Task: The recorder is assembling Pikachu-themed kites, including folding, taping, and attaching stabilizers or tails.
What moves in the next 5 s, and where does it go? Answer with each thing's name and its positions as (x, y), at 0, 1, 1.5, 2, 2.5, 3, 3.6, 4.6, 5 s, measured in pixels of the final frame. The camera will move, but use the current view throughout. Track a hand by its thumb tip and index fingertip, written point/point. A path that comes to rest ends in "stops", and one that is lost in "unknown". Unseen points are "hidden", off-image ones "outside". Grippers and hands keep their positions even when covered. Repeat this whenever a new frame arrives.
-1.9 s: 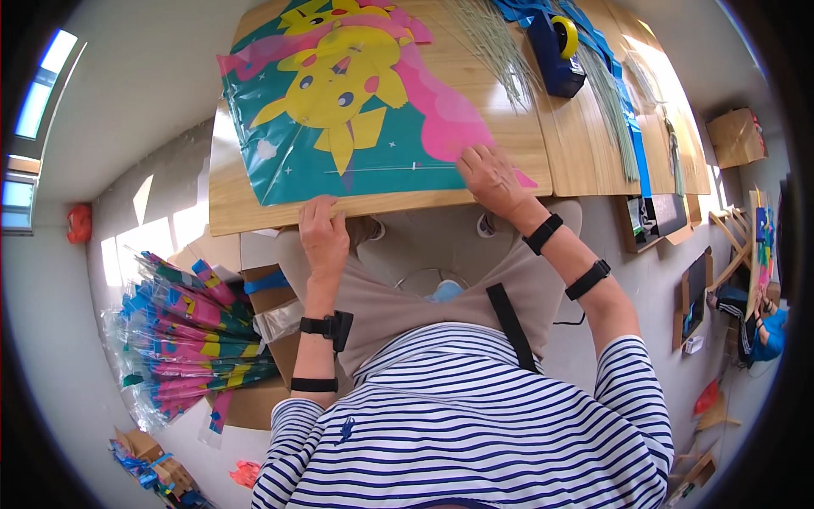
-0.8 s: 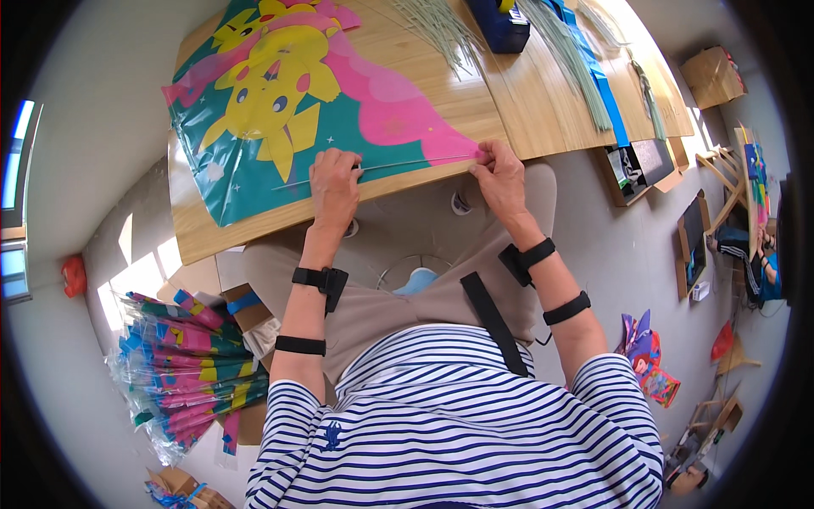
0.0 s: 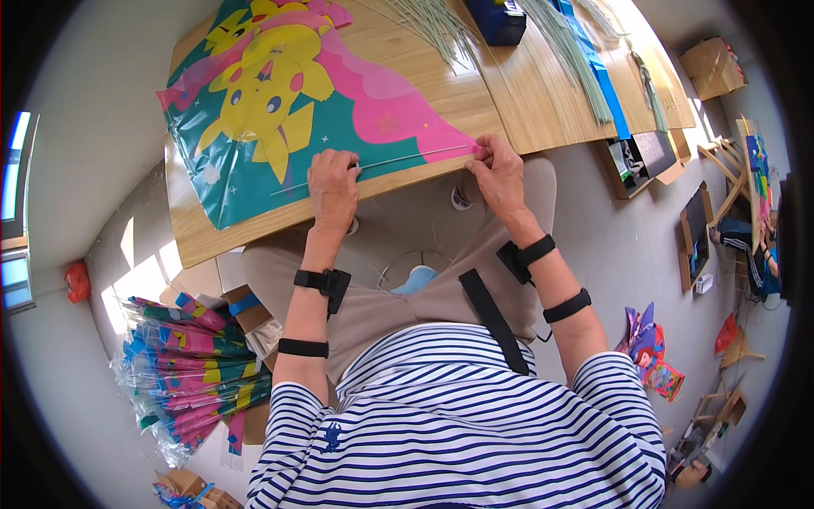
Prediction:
right hand: (473, 161)/(479, 143) (472, 162)/(477, 146) (469, 142)/(478, 144) (467, 141)/(478, 143) (467, 141)/(477, 142) (467, 142)/(478, 143) (472, 138)/(480, 140) stops

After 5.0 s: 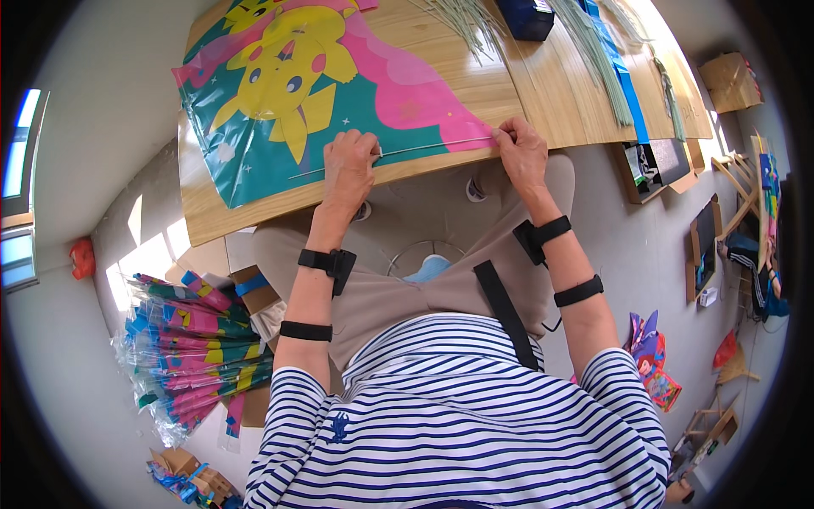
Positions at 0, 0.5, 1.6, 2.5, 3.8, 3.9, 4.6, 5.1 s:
thin kite spar with white connector: hidden hidden hidden (370, 94) (355, 163) (355, 164) (508, 133) (600, 170)
strip of clear tape: hidden hidden hidden hidden (530, 5) (530, 5) (597, 95) (599, 182)
left hand: (373, 153)/(374, 152) (367, 181)/(366, 180) (378, 205)/(375, 201) (367, 113)/(372, 104) (343, 170)/(342, 174) (343, 170)/(343, 174) (472, 131)/(473, 134) (562, 141)/(565, 142)
right hand: (495, 130)/(504, 133) (522, 110)/(525, 114) (461, 38)/(459, 38) (493, 188)/(496, 195) (532, 8)/(534, 11) (530, 8)/(533, 11) (626, 189)/(620, 193) (612, 281)/(608, 284)

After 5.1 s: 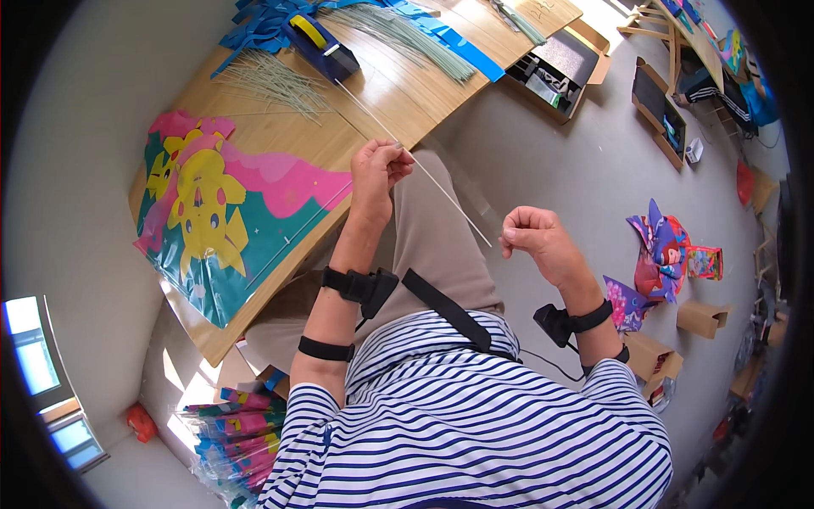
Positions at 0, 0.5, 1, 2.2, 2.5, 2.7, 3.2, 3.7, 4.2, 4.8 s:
thin kite spar with white connector: (413, 158) (412, 141) (314, 125) (290, 73) stops
strip of clear tape: (439, 159) (435, 150) (426, 140) (419, 134) (415, 138) (419, 139) (421, 147) (419, 147) (410, 129) (410, 130)
left hand: (396, 147)/(399, 146) (403, 142)/(405, 144) (314, 131)/(317, 132) (318, 40)/(305, 17) (305, 41)/(300, 18) (324, 44)/(306, 18) (330, 50)/(307, 21) (316, 45)/(302, 28) (334, 64)/(337, 67) (340, 65)/(342, 67)
right hand: (509, 232)/(510, 236) (507, 237)/(509, 236) (510, 241)/(514, 235) (499, 228)/(501, 221) (492, 230)/(494, 224) (492, 230)/(495, 223) (488, 229)/(489, 224) (482, 226)/(484, 220) stops

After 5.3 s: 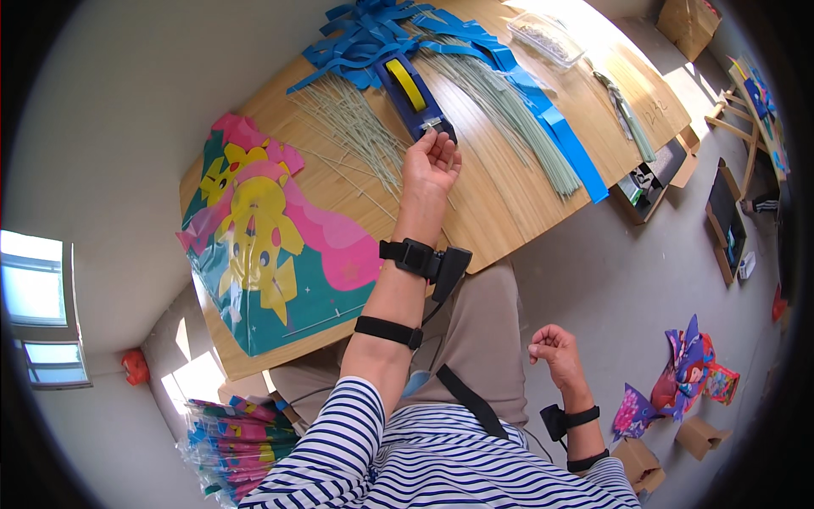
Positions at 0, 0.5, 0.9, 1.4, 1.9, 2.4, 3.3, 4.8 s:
strip of clear tape: (493, 237) (491, 236) (503, 246) (439, 288) (319, 354) (337, 334) (344, 313) (348, 309)
left hand: (431, 130)/(433, 134) (435, 131)/(437, 135) (454, 139)/(449, 140) (287, 253)/(284, 248) (227, 374)/(220, 370) (258, 350)/(256, 351) (262, 334)/(259, 337) (266, 329)/(264, 332)
right hand: (532, 348)/(536, 341) (531, 347)/(534, 341) (537, 353)/(540, 349) (534, 340)/(538, 338) (453, 312)/(452, 304) (439, 281)/(438, 280) (437, 259)/(441, 256) (442, 252)/(447, 247)

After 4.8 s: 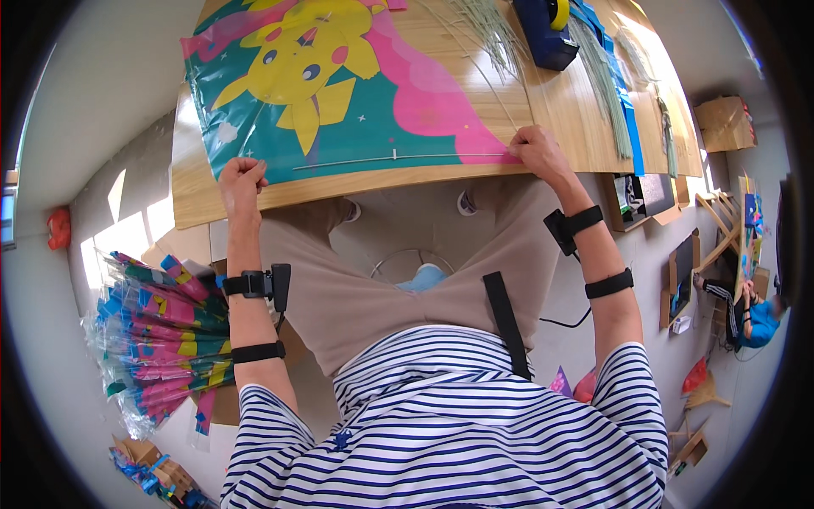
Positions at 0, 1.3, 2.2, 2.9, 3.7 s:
right hand: (513, 148)/(516, 147) (528, 153)/(531, 152) (529, 154)/(532, 154) (525, 146)/(524, 147) (512, 143)/(510, 147)

